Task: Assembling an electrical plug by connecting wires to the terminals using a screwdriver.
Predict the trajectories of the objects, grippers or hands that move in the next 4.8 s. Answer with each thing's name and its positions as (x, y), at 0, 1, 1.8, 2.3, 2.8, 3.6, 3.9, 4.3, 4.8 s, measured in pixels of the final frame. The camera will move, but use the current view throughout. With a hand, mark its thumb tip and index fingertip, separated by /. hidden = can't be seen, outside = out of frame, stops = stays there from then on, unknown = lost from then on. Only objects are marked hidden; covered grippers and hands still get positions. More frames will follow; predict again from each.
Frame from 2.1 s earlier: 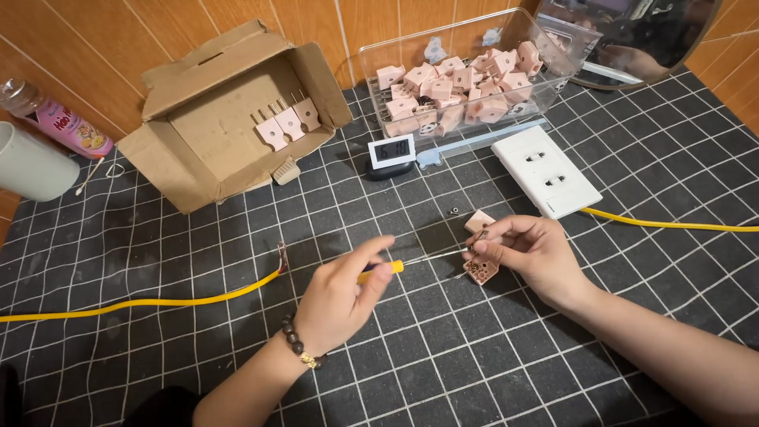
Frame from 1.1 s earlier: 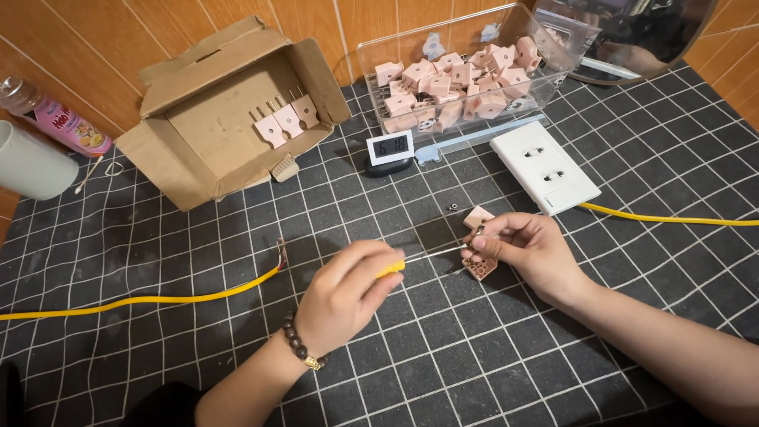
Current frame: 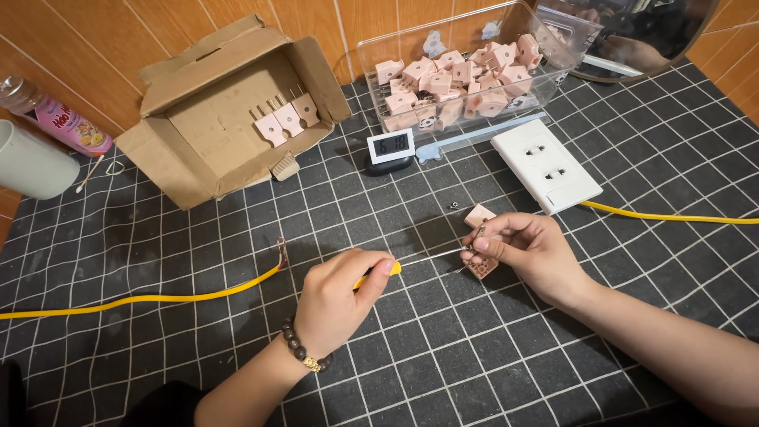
yellow cable with stripped end: (148, 299) (148, 299) (148, 299) (148, 299) (149, 298) (263, 289) (267, 290) (276, 289) (247, 325)
metal plug pin: (478, 235) (479, 236) (480, 235) (482, 230) (478, 239) (464, 271) (464, 274) (465, 279) (471, 268)
left hand: (387, 267)/(390, 263) (387, 268)/(394, 261) (389, 262)/(394, 256) (335, 258)/(319, 255) (273, 261)/(270, 267) (419, 303)/(419, 302) (425, 309)/(420, 310) (431, 322)/(425, 320) (359, 283)/(369, 250)
right hand: (480, 247)/(479, 241) (481, 247)/(479, 244) (474, 243)/(475, 236) (481, 234)/(477, 227) (479, 240)/(473, 237) (472, 271)/(463, 269) (471, 273)/(463, 271) (471, 278)/(466, 274) (473, 259)/(467, 261)

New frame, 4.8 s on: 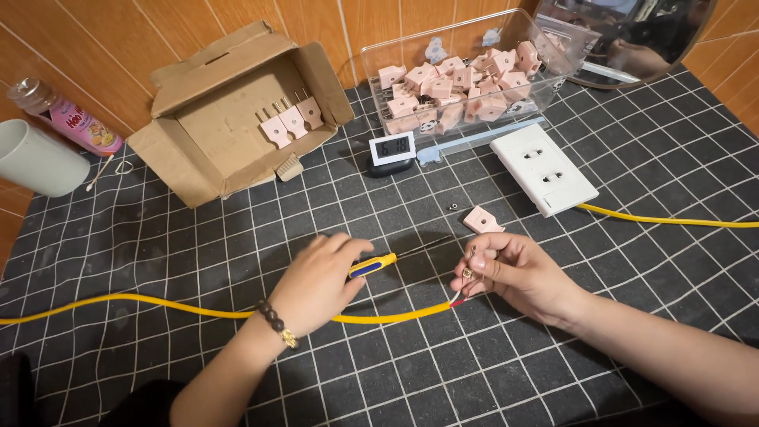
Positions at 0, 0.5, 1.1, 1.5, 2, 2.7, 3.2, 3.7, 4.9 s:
yellow and blue screwdriver: (388, 259) (367, 253) (386, 258) (388, 270) (397, 271) (401, 277) (399, 277) (403, 307) (404, 265)
yellow cable with stripped end: (251, 314) (254, 300) (263, 299) (266, 297) (269, 297) (268, 297) (268, 297) (271, 295) (263, 291)
metal plug pin: (468, 268) (469, 252) (468, 254) (468, 256) (469, 256) (470, 256) (470, 254) (462, 243) (444, 243)
left hand: (359, 282)/(369, 250) (362, 246)/(347, 241) (384, 263)/(382, 256) (385, 269)/(383, 270) (373, 276)/(390, 289) (407, 279)/(400, 285) (404, 283)/(405, 281) (402, 294)/(396, 289) (400, 275)/(408, 255)
right hand: (470, 259)/(465, 262) (472, 246)/(467, 247) (475, 250)/(471, 253) (473, 251)/(470, 253) (473, 248)/(469, 250) (473, 250)/(466, 251) (474, 248)/(469, 252) (483, 238)/(471, 229) (486, 231)/(472, 219)

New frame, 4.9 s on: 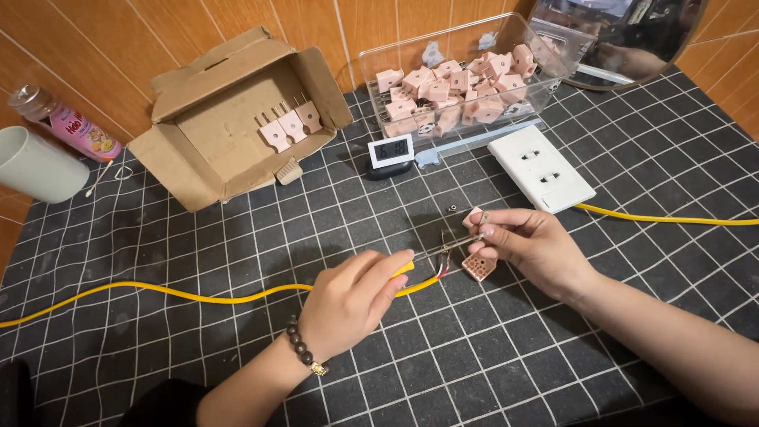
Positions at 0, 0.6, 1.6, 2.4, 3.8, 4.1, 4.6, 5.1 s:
yellow and blue screwdriver: (406, 266) (402, 262) (396, 270) (369, 248) (367, 251) (367, 251) (367, 251) (366, 241)
metal plug pin: (444, 243) (444, 243) (444, 243) (444, 243) (459, 245) (451, 241) (456, 241) (451, 245)
metal plug pin: (482, 228) (483, 232) (480, 245) (480, 228) (470, 246) (465, 254) (466, 260) (466, 253)
left hand: (402, 276)/(409, 256) (392, 270)/(411, 255) (383, 265)/(396, 257) (370, 253)/(369, 234) (418, 304)/(429, 290) (416, 299)/(426, 289) (412, 294)/(416, 286) (353, 257)/(364, 239)
right hand: (486, 232)/(472, 220) (484, 236)/(479, 238) (482, 252)/(476, 247) (478, 233)/(476, 227) (475, 255)/(471, 247) (473, 253)/(460, 247) (472, 260)/(465, 256) (470, 250)/(463, 247)

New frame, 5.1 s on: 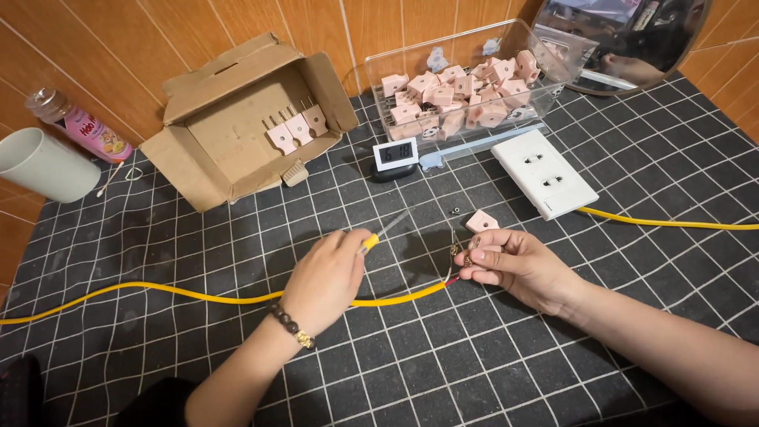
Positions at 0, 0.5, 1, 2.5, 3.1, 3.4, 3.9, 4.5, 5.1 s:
yellow and blue screwdriver: (370, 242) (389, 272) (388, 271) (379, 250) (374, 254) (374, 254) (374, 254) (376, 254) (391, 266)
metal plug pin: (454, 244) (454, 244) (454, 244) (454, 244) (445, 229) (420, 204) (446, 223) (453, 236) (453, 236)
metal plug pin: (470, 255) (468, 265) (466, 264) (470, 257) (454, 231) (426, 213) (454, 227) (471, 250) (470, 256)
left hand: (358, 258)/(368, 240) (381, 267)/(389, 275) (379, 258)/(385, 274) (378, 255)/(383, 241) (399, 286)/(417, 266) (395, 281)/(410, 265) (408, 290)/(422, 270) (359, 264)/(373, 233) (387, 271)/(395, 261)
right hand: (473, 252)/(466, 249) (473, 264)/(465, 260) (471, 266)/(468, 261) (470, 254)/(465, 252) (488, 235)/(476, 221) (485, 246)/(471, 222) (469, 258)/(456, 234) (477, 247)/(469, 239) (479, 253)/(470, 248)

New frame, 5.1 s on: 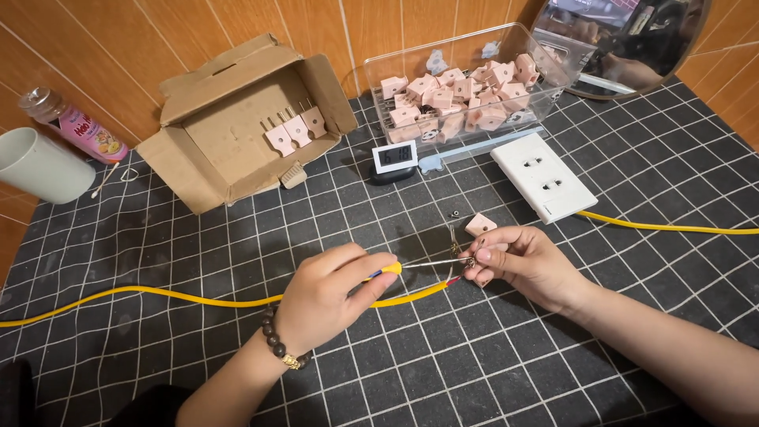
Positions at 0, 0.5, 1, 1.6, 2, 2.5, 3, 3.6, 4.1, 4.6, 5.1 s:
yellow and blue screwdriver: (393, 269) (395, 274) (394, 270) (396, 272) (396, 260) (381, 267) (386, 294) (395, 313) (368, 258) (379, 261) (378, 262)
yellow cable with stripped end: (273, 299) (274, 298) (277, 295) (280, 290) (274, 279) (253, 288) (246, 284) (268, 287) (260, 288) (269, 284) (270, 277)
metal plug pin: (454, 242) (454, 242) (454, 242) (454, 242) (454, 242) (454, 242) (433, 221) (436, 235) stops
metal plug pin: (471, 259) (471, 259) (472, 259) (471, 257) (471, 249) (465, 250) (451, 236) (453, 246) stops
left hand: (389, 274)/(397, 264) (391, 280)/(394, 268) (391, 276)/(391, 263) (389, 273)/(394, 268) (391, 258)/(398, 253) (380, 269)/(392, 264) (398, 297)/(400, 264) (403, 296)/(404, 296) (375, 263)/(376, 254) (368, 269)/(394, 258) (374, 269)/(383, 253)
right hand: (480, 255)/(470, 251) (479, 258)/(469, 256) (478, 256)/(470, 258) (479, 258)/(471, 253) (474, 249)/(470, 242) (471, 251)/(461, 248) (462, 236)/(452, 227) (455, 236)/(434, 235) (457, 240)/(447, 238) (458, 244)/(448, 242) (461, 242)/(455, 237)

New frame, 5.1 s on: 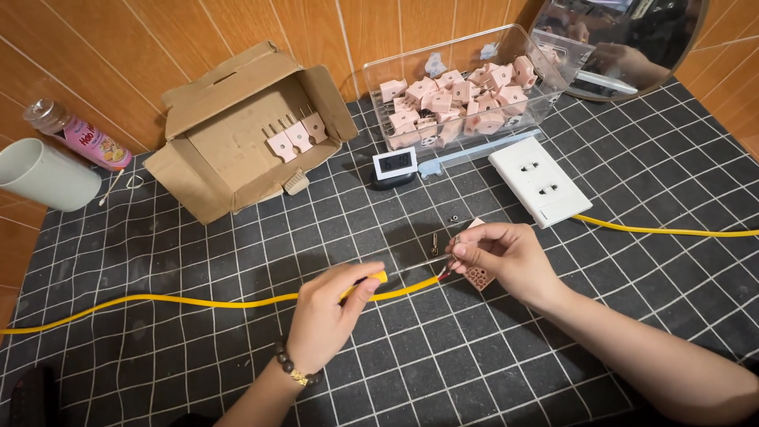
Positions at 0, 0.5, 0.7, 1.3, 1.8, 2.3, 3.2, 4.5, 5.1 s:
yellow and blue screwdriver: (378, 278) (376, 278) (392, 300) (390, 300) (404, 343) (396, 337) (396, 350) (397, 299) (403, 293)
yellow cable with stripped end: (275, 299) (272, 302) (275, 299) (275, 296) (236, 271) stops
metal plug pin: (453, 253) (452, 254) (453, 252) (450, 248) (436, 277) (421, 310) (430, 317) (457, 251) (456, 245)
pink plug half with ribbed interior: (479, 276) (479, 276) (479, 276) (479, 276) (479, 276) (479, 276) (443, 310) (476, 256) (473, 255)
left hand: (375, 283)/(383, 266) (380, 282)/(375, 276) (390, 301)/(389, 288) (386, 299)/(389, 284) (411, 311)/(429, 297) (394, 302)/(410, 304) (395, 311)/(419, 315) (394, 310)/(396, 289) (399, 305)/(405, 288)
right hand: (458, 253)/(452, 248) (456, 247)/(448, 247) (461, 247)/(452, 244) (458, 251)/(450, 254) (437, 316)/(424, 310) (505, 267)/(467, 236) (431, 330)/(432, 330) (456, 260)/(442, 254) (462, 261)/(457, 255)

